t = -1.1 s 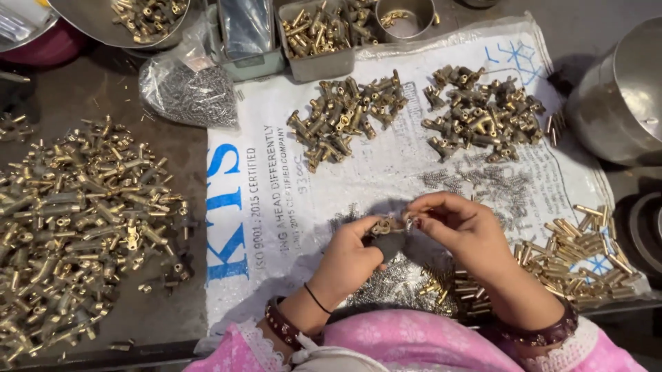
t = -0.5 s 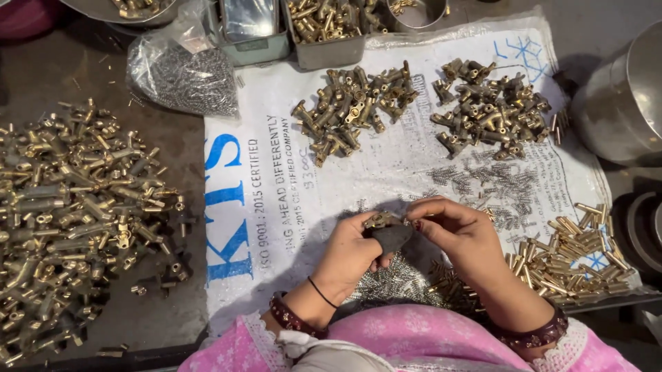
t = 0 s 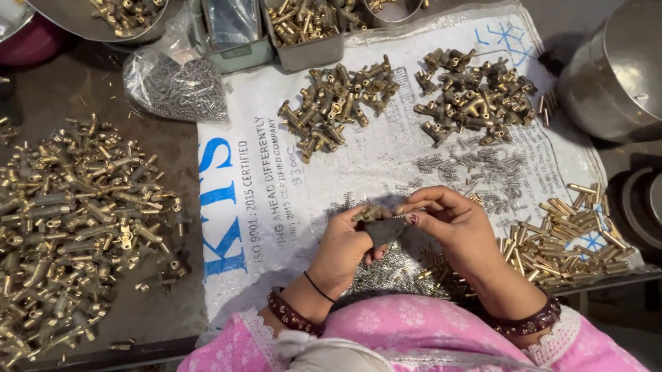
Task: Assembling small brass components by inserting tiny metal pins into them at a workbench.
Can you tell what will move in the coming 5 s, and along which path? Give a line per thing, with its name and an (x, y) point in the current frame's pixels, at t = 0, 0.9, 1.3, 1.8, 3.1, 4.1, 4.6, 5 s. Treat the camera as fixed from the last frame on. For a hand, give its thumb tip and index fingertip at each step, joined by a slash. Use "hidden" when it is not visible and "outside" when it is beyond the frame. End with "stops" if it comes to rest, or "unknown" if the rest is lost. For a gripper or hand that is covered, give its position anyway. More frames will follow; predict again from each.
brass flanged housing: (370, 215) (375, 225) (398, 236) (392, 239) (379, 232) hidden hidden hidden
brass flanged housing: hidden hidden hidden hidden hidden (330, 146) (325, 207) (352, 215)
small brass pin: hidden hidden (511, 180) (402, 232) hidden hidden hidden hidden
left hand: (383, 233)/(395, 221) (393, 238)/(401, 224) (403, 250)/(414, 233) (389, 257)/(401, 238) (369, 204)/(391, 228) (329, 208)/(350, 208) (348, 212)/(341, 192) (353, 231)/(359, 199)
right hand: (415, 219)/(412, 201) (555, 177)/(563, 168) (515, 197)/(512, 183) (412, 229)/(401, 222) (397, 244)/(396, 231) (335, 161)/(328, 144) (397, 194)/(399, 184) (381, 202)/(378, 188)

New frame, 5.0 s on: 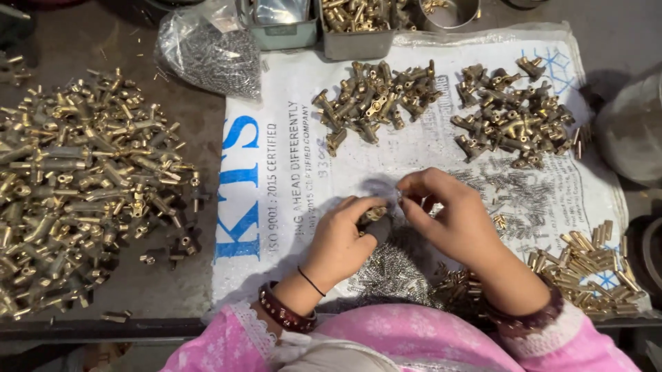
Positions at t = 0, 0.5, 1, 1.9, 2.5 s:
brass flanged housing: (373, 214) (361, 212) (340, 193) (400, 234) hidden
small brass pin: hidden hidden (603, 242) (408, 226) hidden
left hand: (371, 231)/(383, 199) (378, 227)/(382, 204) (349, 205)/(359, 185) (407, 252)/(413, 240) (362, 208)/(376, 211)
right hand: (404, 205)/(403, 190) (493, 201)/(494, 188) (590, 239)/(589, 229) (419, 231)/(413, 217) (500, 202)/(497, 188)

